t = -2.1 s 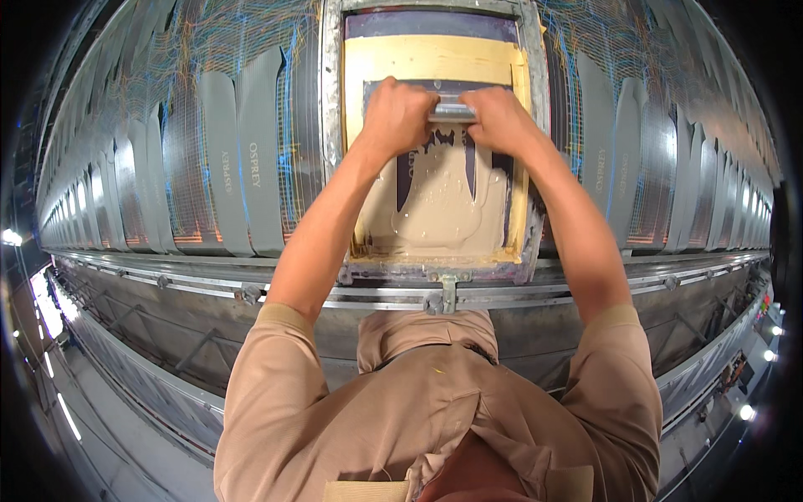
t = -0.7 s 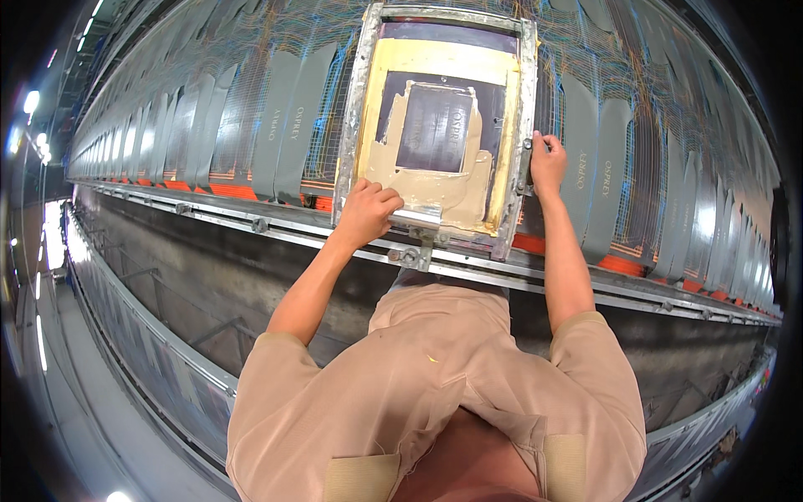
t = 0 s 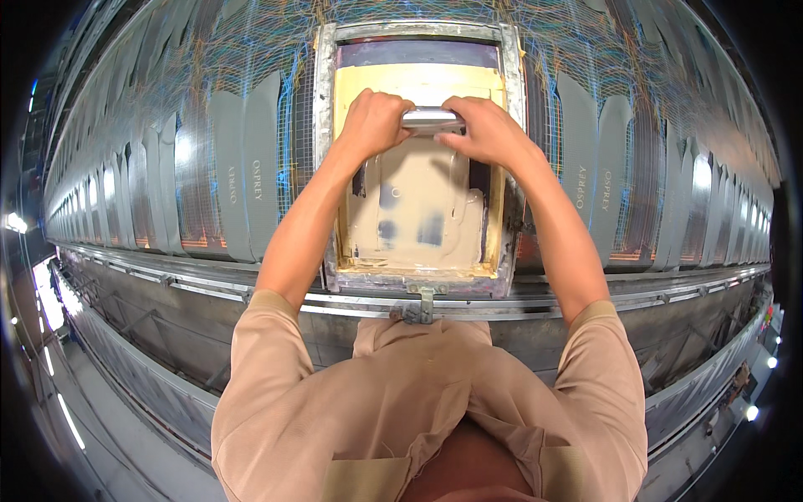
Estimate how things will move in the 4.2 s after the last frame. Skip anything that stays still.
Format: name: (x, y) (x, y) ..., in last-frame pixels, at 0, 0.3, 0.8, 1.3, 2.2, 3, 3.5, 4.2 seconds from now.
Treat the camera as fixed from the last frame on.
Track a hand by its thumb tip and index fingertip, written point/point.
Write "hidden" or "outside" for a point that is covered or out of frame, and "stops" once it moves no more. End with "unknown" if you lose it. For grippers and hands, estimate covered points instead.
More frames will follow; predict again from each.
metal-handled squeegee: (424, 118) (428, 131) (432, 187) (430, 116) (431, 112) (430, 235) (395, 231) (266, 247)
metal screen-printing frame: (420, 161) (420, 161) (420, 161) (420, 161) (420, 161) (420, 165) (391, 153) (278, 164)
left hand: (408, 133)/(408, 118) (413, 145)/(413, 129) (406, 195)/(412, 181) (414, 133)/(414, 119) (409, 126)/(410, 115) (408, 241)/(410, 230) (366, 236)/(370, 228) (251, 248)/(253, 241)
right hand: (445, 137)/(450, 116) (448, 145)/(447, 132) (450, 198)/(451, 184) (449, 134)/(448, 120) (448, 130)/(447, 114) (504, 178)/(520, 163) (504, 142)/(506, 151) (353, 144)/(363, 152)

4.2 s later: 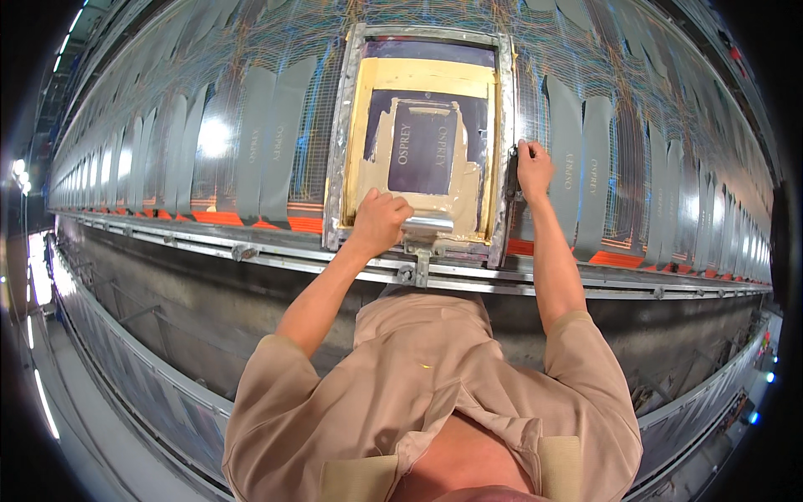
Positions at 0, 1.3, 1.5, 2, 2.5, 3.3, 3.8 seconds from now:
metal-handled squeegee: (420, 222) (437, 115) (436, 92) (429, 205) (438, 99) (428, 202) (366, 192)
metal screen-printing frame: (424, 146) (428, 145) (428, 145) (428, 145) (428, 145) (428, 145) (371, 136)
left hand: (396, 223)/(407, 214) (416, 122)/(420, 112) (418, 102)/(420, 96) (407, 209)/(412, 199) (420, 111)/(421, 102) (409, 211)/(412, 194) (340, 197)/(348, 186)
right hand: (522, 141)/(522, 151) (452, 128)/(458, 118) (450, 107)/(457, 99) (449, 213)/(444, 199) (453, 114)/(457, 106) (505, 145)/(515, 145) (465, 128)/(469, 137)

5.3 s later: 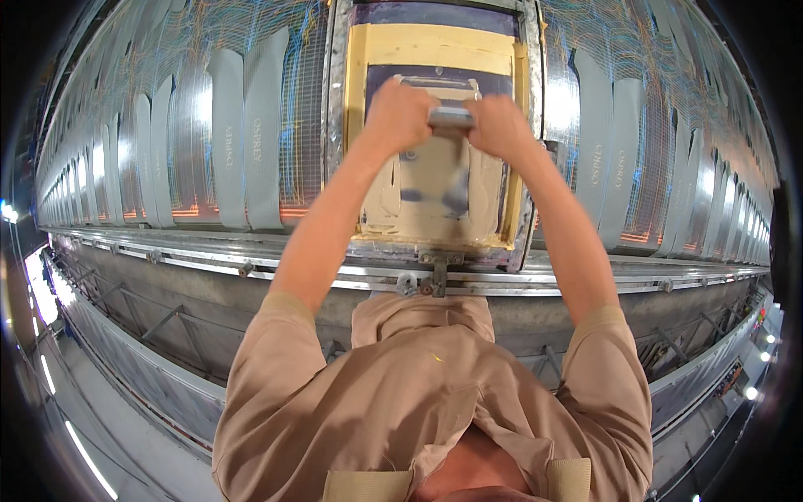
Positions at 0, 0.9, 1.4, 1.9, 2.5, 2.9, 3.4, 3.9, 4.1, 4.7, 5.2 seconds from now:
metal-handled squeegee: (449, 117) (450, 68) (446, 196) (454, 76) (447, 201) (444, 204) (255, 209) (253, 195) (252, 125) (260, 158) (259, 92)
metal screen-printing frame: (438, 131) (438, 131) (438, 131) (438, 131) (438, 131) (445, 121) (277, 124) (278, 129) (256, 132) stops
left hand: (425, 128)/(427, 119) (428, 81)/(426, 70) (419, 195)/(420, 189) (429, 86)/(429, 76) (424, 206)/(422, 199) (414, 209)/(421, 196) (244, 213)/(246, 205) (237, 192)/(238, 187) (240, 129)/(238, 125) (244, 161)/(245, 158) (243, 103)/(243, 100)
right hand: (467, 131)/(470, 121) (469, 83)/(475, 78) (469, 198)/(465, 191) (472, 89)/(478, 83) (464, 195)/(473, 179) (563, 123)/(561, 137) (363, 104)/(372, 117) (354, 106)/(370, 113) (274, 106)/(292, 95) (276, 164)/(277, 153) (275, 99)/(278, 91)

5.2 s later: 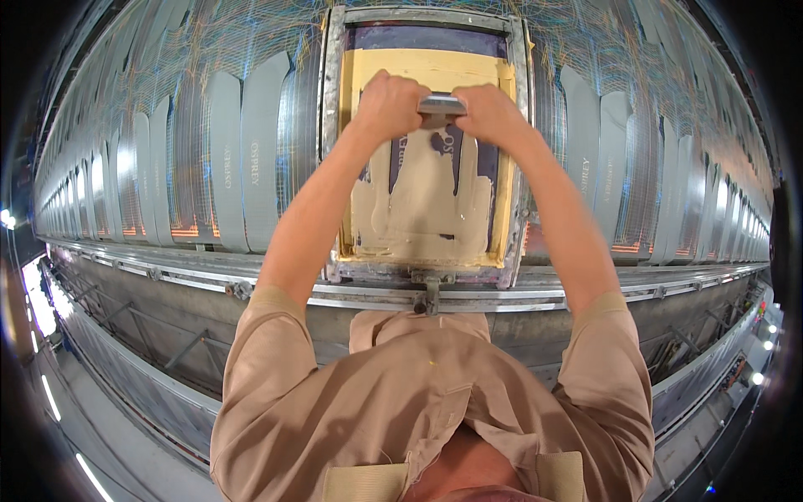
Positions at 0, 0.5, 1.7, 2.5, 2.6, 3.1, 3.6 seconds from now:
metal-handled squeegee: (440, 105) (439, 155) (441, 160) (409, 217) (359, 214) (247, 252) (250, 151)
metal screen-printing frame: (428, 146) (428, 146) (428, 146) (407, 142) (355, 143) (258, 154) (250, 157)
left hand: (418, 113)/(418, 109) (416, 163)/(416, 158) (414, 164)/(416, 163) (371, 219)/(383, 211) (331, 219)/(338, 208) (234, 251)/(237, 246) (233, 159)/(234, 152)
right hand: (460, 118)/(463, 111) (456, 169)/(456, 158) (456, 172)/(455, 160) (523, 138)/(521, 151) (471, 133)/(474, 141) (341, 130)/(351, 137) (281, 129)/(298, 117)

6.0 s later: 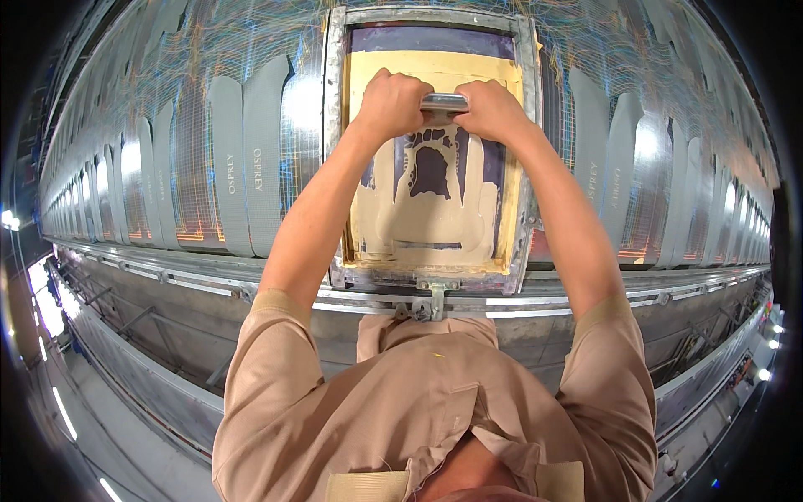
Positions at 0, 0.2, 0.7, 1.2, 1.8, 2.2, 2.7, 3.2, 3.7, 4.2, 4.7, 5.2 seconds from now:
metal-handled squeegee: (443, 103) (445, 107) (440, 227) (407, 225) (247, 252) (246, 196) (246, 117) (252, 228) (248, 108) (251, 224) (246, 121) (251, 165)
metal screen-printing frame: (434, 151) (434, 151) (434, 151) (410, 140) (259, 151) stops
left hand: (424, 116)/(420, 104) (424, 119)/(425, 106) (409, 228)/(420, 220) (374, 227)/(383, 216) (234, 255)/(236, 248) (230, 200)/(233, 189) (241, 132)/(238, 116) (241, 229)/(240, 221) (241, 123)/(238, 109) (239, 222)/(236, 220) (237, 138)/(231, 129) (242, 174)/(240, 164)
right hand: (463, 118)/(462, 109) (463, 122)/(460, 112) (495, 191)/(505, 171) (529, 132)/(530, 145) (330, 132)/(340, 139) (335, 138)/(350, 134) (256, 128)/(258, 116) (265, 229)/(259, 223) (259, 118)/(260, 108) (264, 226)/(257, 216) (260, 134)/(259, 122) (262, 173)/(259, 164)

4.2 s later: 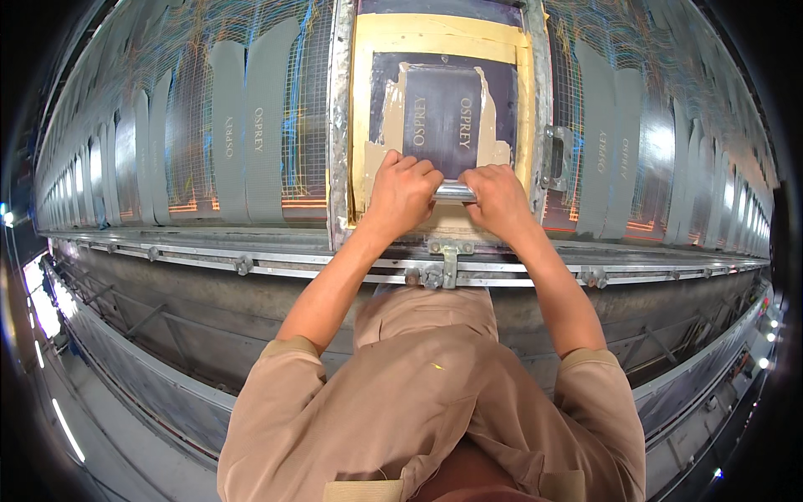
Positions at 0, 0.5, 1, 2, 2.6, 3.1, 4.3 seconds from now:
metal-handled squeegee: (452, 192) (455, 71) (455, 122) (299, 184) (257, 216) (258, 83) (267, 78)
metal screen-printing frame: (443, 118) (443, 118) (443, 118) (313, 107) (275, 124) (259, 119) (259, 119)
left hand: (426, 188)/(430, 184) (435, 86)/(430, 74) (432, 131)/(436, 117) (283, 192)/(290, 177) (244, 220)/(248, 205) (250, 95)/(249, 82) (254, 92)/(257, 80)
right hand: (467, 195)/(468, 182) (473, 90)/(471, 77) (473, 134)/(471, 123) (423, 99)/(427, 101) (361, 100)/(370, 103) (267, 92)/(276, 78) (279, 85)/(283, 75)

